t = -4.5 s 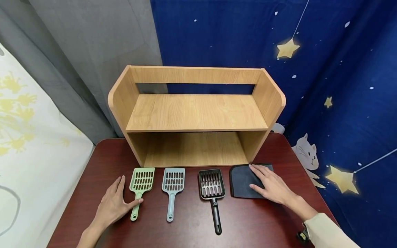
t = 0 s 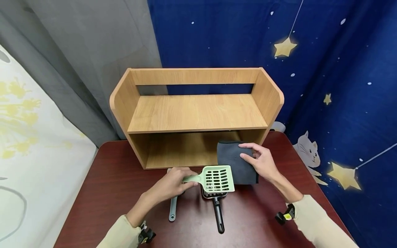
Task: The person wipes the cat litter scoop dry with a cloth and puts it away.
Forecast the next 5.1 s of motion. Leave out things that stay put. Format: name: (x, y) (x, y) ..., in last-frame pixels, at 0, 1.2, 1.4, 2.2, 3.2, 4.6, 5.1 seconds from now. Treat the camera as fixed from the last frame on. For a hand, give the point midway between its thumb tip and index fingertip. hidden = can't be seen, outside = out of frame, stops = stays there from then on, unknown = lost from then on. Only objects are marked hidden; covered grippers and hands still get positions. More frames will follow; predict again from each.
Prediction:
green litter scoop: (211, 179) (217, 177) (212, 177) (209, 170) (209, 168) (213, 165) (207, 164)
dark gray cloth with pink lining: (238, 162) (217, 159) (228, 161) (238, 176) (231, 176) (224, 172) (228, 168)
left hand: (195, 181) (201, 179) (196, 178) (195, 172) (200, 168) (196, 169) (190, 169)
right hand: (237, 152) (214, 155) (224, 156) (223, 158) (209, 160) (224, 147) (226, 147)

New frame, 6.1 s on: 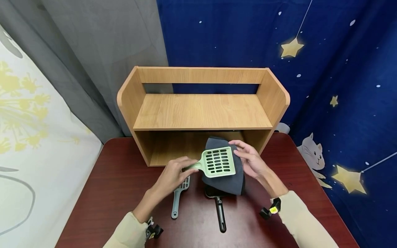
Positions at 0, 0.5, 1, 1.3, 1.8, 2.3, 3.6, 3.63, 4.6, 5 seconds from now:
green litter scoop: (212, 163) (205, 160) (202, 156) (207, 151) (205, 154) (207, 148) (184, 128) (183, 127) (163, 103) (161, 104)
dark gray cloth with pink lining: (228, 169) (238, 165) (232, 172) (218, 174) (228, 167) (213, 179) (240, 170) (240, 170) (254, 172) (255, 174)
left hand: (195, 167) (188, 164) (187, 162) (196, 161) (191, 161) (194, 160) (169, 138) (168, 136) (152, 112) (150, 111)
right hand: (228, 148) (241, 147) (229, 161) (213, 169) (228, 155) (208, 169) (246, 157) (246, 157) (256, 160) (259, 162)

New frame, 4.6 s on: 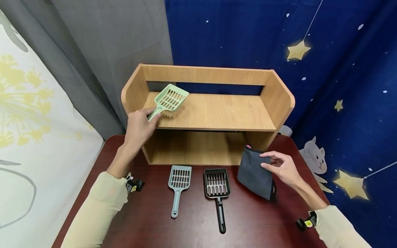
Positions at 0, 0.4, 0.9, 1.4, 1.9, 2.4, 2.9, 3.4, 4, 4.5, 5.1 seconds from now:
left hand: (155, 111) (153, 109) (156, 107) (164, 109) (164, 110) (161, 133) (164, 161) (170, 179) (171, 188) (168, 187) (165, 189)

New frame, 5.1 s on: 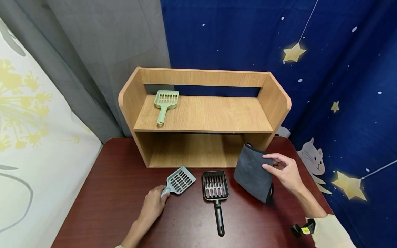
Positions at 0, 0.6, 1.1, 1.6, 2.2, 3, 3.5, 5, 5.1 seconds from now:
light blue litter scoop: (177, 183) (176, 177) (187, 176) (203, 180) (215, 181) (212, 180) (222, 184) (217, 182) (215, 181)
dark gray cloth with pink lining: (253, 174) (255, 170) (250, 167) (240, 164) (225, 163) (236, 169) (223, 165) (227, 165) (232, 167)
left hand: (164, 192) (163, 185) (173, 182) (188, 182) (201, 182) (198, 180) (208, 183) (203, 181) (200, 180)
right hand: (261, 162) (263, 158) (256, 156) (246, 153) (223, 159) (233, 160) (223, 162) (227, 162) (230, 162)

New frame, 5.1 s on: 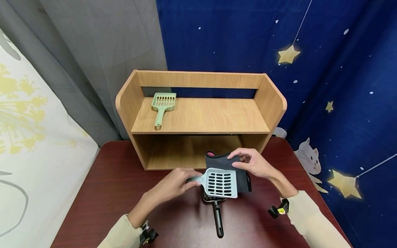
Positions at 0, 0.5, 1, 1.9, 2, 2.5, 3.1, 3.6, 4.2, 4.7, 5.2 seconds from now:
light blue litter scoop: (213, 182) (204, 173) (208, 171) (208, 168) (206, 168) (208, 169) (211, 170) (220, 173) (214, 172) (211, 171) (203, 165)
dark gray cloth with pink lining: (230, 167) (239, 166) (233, 177) (230, 176) (226, 175) (235, 174) (238, 165) (221, 169) (240, 170) (236, 172) (239, 169)
left hand: (199, 181) (189, 174) (198, 171) (199, 170) (199, 169) (196, 171) (196, 173) (204, 174) (198, 174) (195, 174) (188, 170)
right hand: (228, 162) (238, 154) (214, 161) (210, 159) (207, 159) (222, 157) (237, 148) (227, 150) (238, 149) (230, 152) (245, 154)

